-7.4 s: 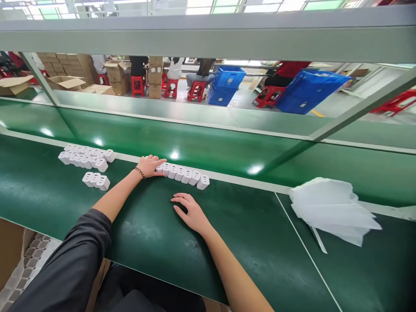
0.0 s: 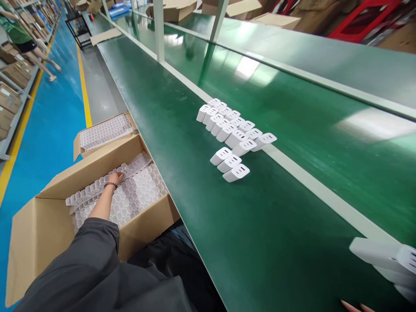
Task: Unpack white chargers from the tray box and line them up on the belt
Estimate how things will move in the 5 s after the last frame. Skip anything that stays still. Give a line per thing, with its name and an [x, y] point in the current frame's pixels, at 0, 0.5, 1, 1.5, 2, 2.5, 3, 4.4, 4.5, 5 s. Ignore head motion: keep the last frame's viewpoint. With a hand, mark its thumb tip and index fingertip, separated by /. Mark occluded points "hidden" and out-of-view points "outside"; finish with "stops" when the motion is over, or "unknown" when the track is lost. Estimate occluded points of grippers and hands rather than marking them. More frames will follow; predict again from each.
set of three white chargers: [385, 257] [385, 257] [385, 257] outside [361, 305] outside outside outside outside outside

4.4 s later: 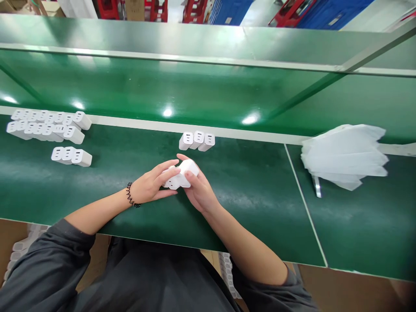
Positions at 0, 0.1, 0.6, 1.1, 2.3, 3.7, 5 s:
set of three white chargers: [180, 175] [183, 172] [171, 171] [167, 171] [157, 160] [148, 165] [148, 165]
set of three white chargers: [197, 141] [197, 141] [197, 141] [197, 141] [196, 166] [176, 184] [172, 186]
left hand: [175, 192]/[180, 169] [177, 200]/[177, 163] [169, 185]/[170, 154] [174, 185]/[173, 155] [172, 181]/[172, 157] [178, 192]/[183, 175] [170, 196]/[183, 172]
right hand: [185, 168]/[179, 155] [173, 177]/[181, 152] [165, 185]/[164, 164] [179, 177]/[166, 166] [213, 155]/[194, 148] [188, 181]/[175, 168] [176, 203]/[168, 176]

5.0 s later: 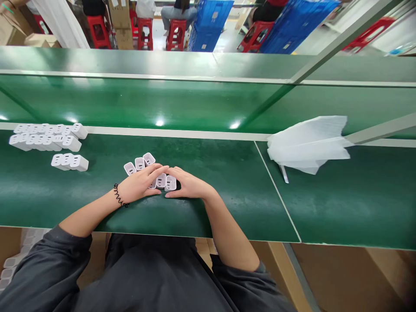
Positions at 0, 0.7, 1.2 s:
left hand: [161, 191]/[169, 168] [164, 199]/[159, 180] [168, 187]/[156, 166]
right hand: [166, 196]/[158, 173] [161, 197]/[158, 185] [162, 194]/[158, 181]

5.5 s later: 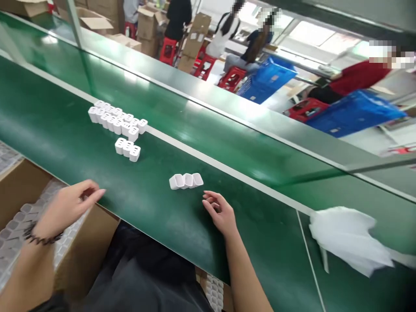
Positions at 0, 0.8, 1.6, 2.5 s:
set of three white chargers: [187, 181] [194, 186] [201, 206] [202, 210]
left hand: [120, 190]/[114, 189] [207, 178]/[200, 173] [200, 217]/[201, 187] [189, 220]/[185, 201]
right hand: [203, 200]/[204, 192] [197, 205]/[215, 183] [192, 220]/[218, 189] [207, 234]/[213, 187]

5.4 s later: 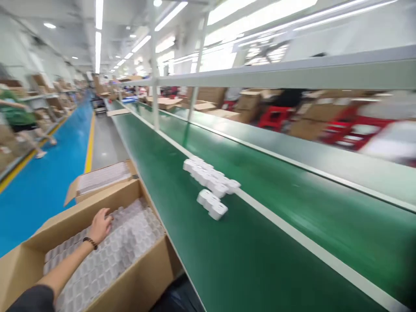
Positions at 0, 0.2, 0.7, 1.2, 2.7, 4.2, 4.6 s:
set of three white chargers: [212, 205] [212, 205] [212, 205] [223, 202] [192, 171] stops
left hand: [111, 222]/[115, 219] [158, 206]/[162, 205] [302, 275]/[307, 281] [234, 196]/[238, 195] [184, 152]/[190, 155] [187, 151]/[191, 155] [188, 151]/[192, 155]

